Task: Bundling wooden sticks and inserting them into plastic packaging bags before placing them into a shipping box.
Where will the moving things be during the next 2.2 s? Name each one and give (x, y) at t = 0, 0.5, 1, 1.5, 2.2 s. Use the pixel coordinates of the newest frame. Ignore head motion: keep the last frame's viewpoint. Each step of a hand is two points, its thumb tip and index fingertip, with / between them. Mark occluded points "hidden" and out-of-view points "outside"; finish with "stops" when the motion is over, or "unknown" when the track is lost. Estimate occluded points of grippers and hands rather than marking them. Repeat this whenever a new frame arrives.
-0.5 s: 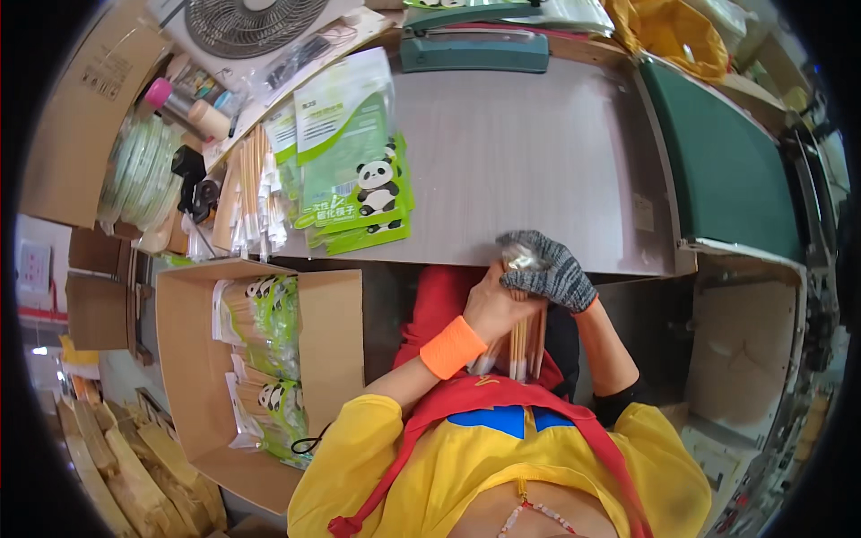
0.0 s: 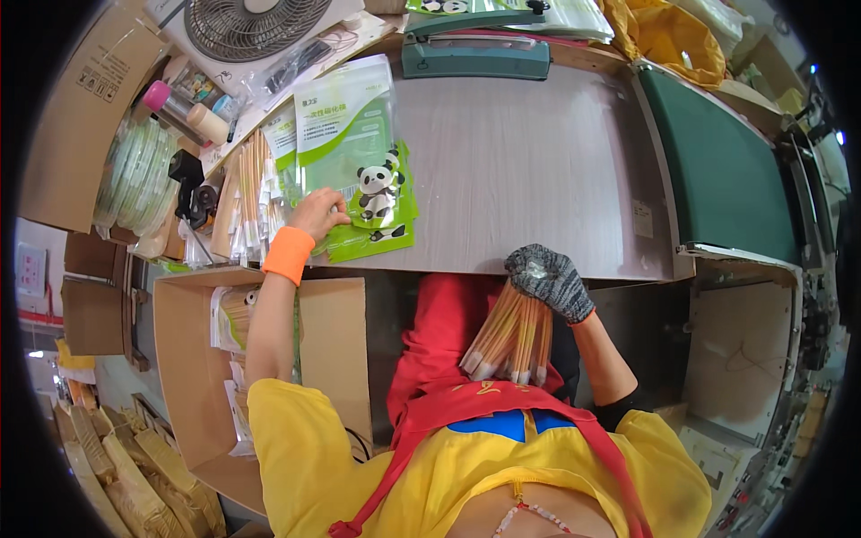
bundle of wrapped wooden chopsticks: (515, 327) (521, 339) (500, 326) (505, 315) (508, 193)
green panda-print plastic bag: (346, 143) (487, 181) (504, 181) (517, 181) (527, 164)
left hand: (346, 219)/(341, 209) (506, 257)/(500, 255) (511, 283)/(508, 278) (472, 284)/(468, 279) (410, 192)/(426, 218)
right hand: (518, 281)/(514, 262) (519, 315)/(512, 293) (498, 295)/(514, 285) (547, 298)/(563, 279) (575, 231)/(574, 229)

